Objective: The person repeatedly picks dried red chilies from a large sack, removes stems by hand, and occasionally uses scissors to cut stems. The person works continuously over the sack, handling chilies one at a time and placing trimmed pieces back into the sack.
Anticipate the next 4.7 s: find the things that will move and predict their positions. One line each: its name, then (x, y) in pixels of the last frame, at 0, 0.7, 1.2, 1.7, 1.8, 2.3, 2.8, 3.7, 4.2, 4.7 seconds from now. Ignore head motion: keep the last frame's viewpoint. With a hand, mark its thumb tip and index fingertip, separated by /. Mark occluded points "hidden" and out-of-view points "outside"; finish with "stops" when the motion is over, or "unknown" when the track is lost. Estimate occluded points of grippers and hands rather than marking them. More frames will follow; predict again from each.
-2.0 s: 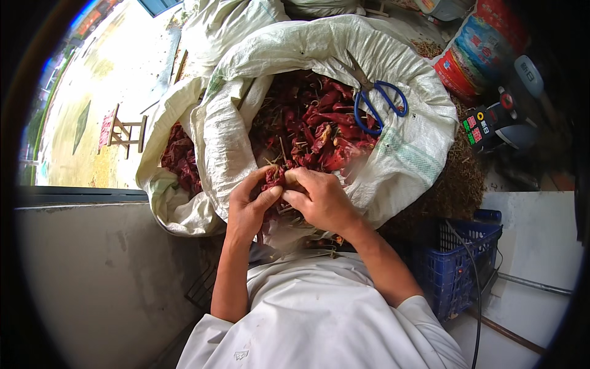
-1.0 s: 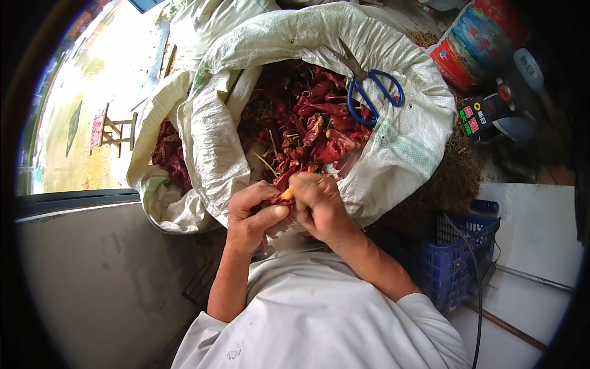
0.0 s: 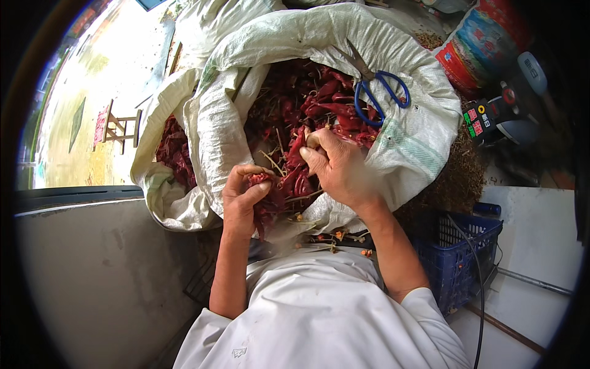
handful of dried red chilies: (265, 199) (271, 199) (288, 210) (268, 222) (243, 218) (176, 162) hidden hidden hidden hidden
dried red chili: (297, 150) (279, 185) (288, 196) (278, 225) (251, 219) hidden hidden hidden hidden hidden
left hand: (268, 185)/(262, 174) (277, 191)/(277, 182) (302, 213)/(297, 202) (277, 222)/(274, 211) (242, 216)/(243, 202) (178, 158)/(173, 154) (220, 110)/(215, 109) (203, 111)/(205, 98) (283, 132)/(281, 117) (294, 143)/(295, 133)
right hand: (304, 150)/(310, 146) (292, 198)/(301, 184) (297, 201)/(314, 205) (309, 143)/(308, 166) (303, 156)/(306, 179) (293, 199)/(299, 200) (294, 209)/(298, 202) (285, 200)/(293, 194) (302, 217)/(300, 207) (334, 117)/(333, 108)

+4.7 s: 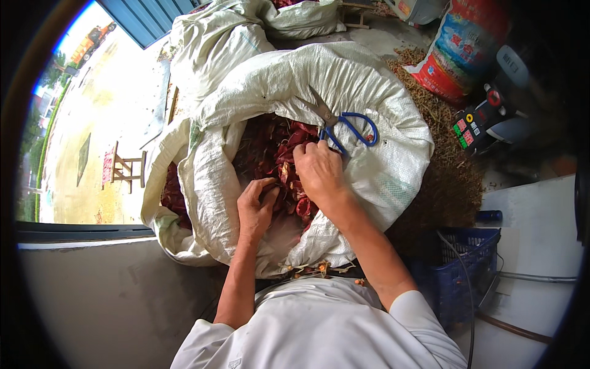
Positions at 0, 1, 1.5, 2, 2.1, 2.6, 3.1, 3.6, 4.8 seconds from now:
small bunch of dried red chilies: (272, 192) (266, 189) (264, 193) (261, 196) (257, 168) (266, 180) (276, 193) (288, 207) (259, 221)
left hand: (275, 191)/(274, 182) (272, 190)/(273, 175) (301, 244)/(300, 236) (270, 199)/(268, 194) (262, 169)/(256, 158) (251, 154)/(247, 147) (260, 174)/(259, 165) (280, 221)/(283, 205) (265, 224)/(266, 217)
right hand: (307, 163)/(305, 154) (290, 206)/(288, 193) (306, 235)/(322, 237) (350, 180)/(341, 195) (334, 193)/(327, 202) (313, 203)/(306, 207) (307, 206)/(302, 211) (284, 212)/(292, 196) (310, 188)/(307, 198)

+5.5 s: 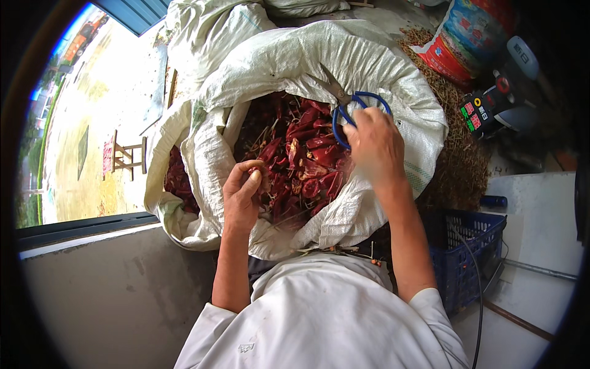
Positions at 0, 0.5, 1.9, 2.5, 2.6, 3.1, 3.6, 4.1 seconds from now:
blue-handled scissors: (348, 102) (346, 102) (358, 231) (400, 59) (392, 65) (432, 94) (332, 204) (315, 214)
large white woven sack of chilies: (315, 138) (315, 138) (313, 144) (311, 121) (316, 138) (324, 134) (315, 131) (315, 131)
small bunch of dried red chilies: (257, 180) (270, 169) hidden (283, 15) (280, 21) (267, 49) (265, 174) (260, 189)
left hand: (257, 172)/(259, 161) (273, 161)/(275, 158) (257, 167)/(258, 155) (288, 6)/(292, 6) (294, 30)/(298, 32) (274, 48)/(271, 46) (267, 169)/(269, 162) (261, 183)/(263, 178)
right hand: (346, 128)/(357, 119) (364, 120)/(366, 98) (342, 235)/(336, 187) (393, 74)/(402, 50) (390, 75)/(398, 54) (419, 96)/(441, 85) (323, 225)/(336, 185) (319, 231)/(316, 199)

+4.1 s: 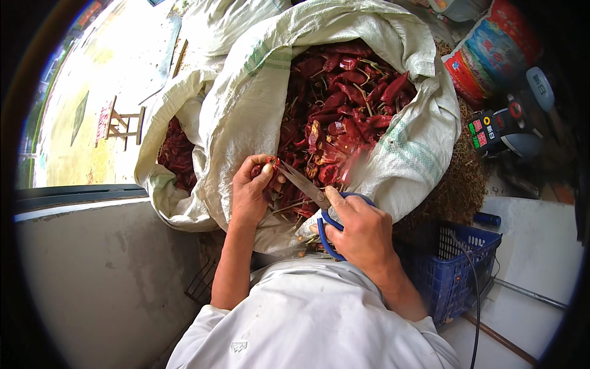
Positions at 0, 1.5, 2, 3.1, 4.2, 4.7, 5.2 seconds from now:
blue-handled scissors: (327, 205) (299, 192) (404, 98) stops
long dried red chili: hidden hidden hidden (299, 137) (295, 218) (305, 226) (302, 225)
left hand: (269, 165)/(272, 159) (267, 166)/(268, 163) (263, 168)/(266, 164) (277, 163)/(277, 155) (304, 223)/(294, 203) (309, 243)/(310, 220) (303, 234)/(306, 220)
right hand: (328, 225)/(330, 190) (296, 197)/(306, 179) (341, 127)/(349, 125) (316, 153)/(323, 141) (318, 215)/(333, 226) (308, 229)/(323, 238) (314, 228)/(326, 234)

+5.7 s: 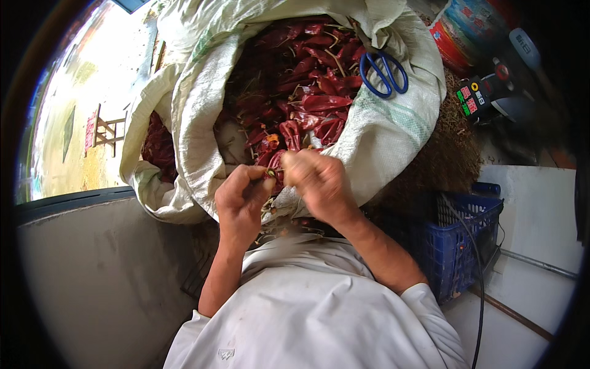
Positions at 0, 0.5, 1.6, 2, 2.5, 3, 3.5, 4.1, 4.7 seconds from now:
blue-handled scissors: (375, 56) (375, 56) (373, 59) (398, 103) (321, 165) (296, 175) (316, 182) (364, 63) (364, 63)
long dried red chili: (266, 178) (250, 171) (252, 160) (243, 144) (250, 141) (251, 153) (274, 149) hidden hidden
left hand: (268, 180)/(263, 173) (246, 165)/(250, 167) (249, 160)/(248, 153) (243, 143)/(241, 135) (253, 142)/(251, 134) (258, 156)/(256, 146) (281, 155)/(277, 154) (248, 119)/(244, 104) (273, 153)/(273, 137)
right hand: (288, 158)/(298, 182) (342, 110)/(308, 110) (374, 71)/(384, 63) (405, 123)/(418, 101) (296, 210)/(316, 148) (282, 206)/(300, 153) (299, 203)/(322, 165) (322, 84)/(327, 76) (278, 157)/(292, 159)

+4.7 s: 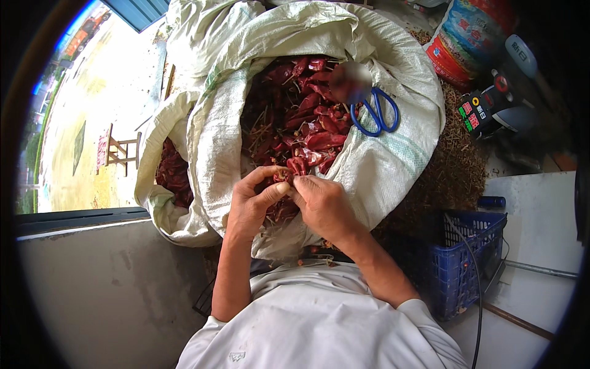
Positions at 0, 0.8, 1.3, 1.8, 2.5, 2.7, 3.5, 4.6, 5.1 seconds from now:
dried red chili: (284, 179) (291, 206) hidden hidden hidden hidden hidden hidden hidden
dried red chili: hidden hidden hidden (280, 135) (288, 183) (288, 192) (291, 201) (258, 169) hidden
left hand: (285, 187)/(284, 170) (296, 218)/(290, 211) (270, 95)/(260, 88) (270, 139)/(276, 124) (284, 187)/(280, 174) (276, 194)/(275, 184) (288, 209)/(291, 196) (265, 171)/(257, 167) (260, 162)/(255, 155)
right hand: (290, 190)/(303, 191) (305, 198)/(314, 220) (330, 193)/(335, 195) (322, 173)/(309, 173) (296, 192)/(304, 191) (298, 204)/(312, 196) (298, 206)/(314, 212) (361, 131)/(354, 157) (319, 170)/(312, 167)

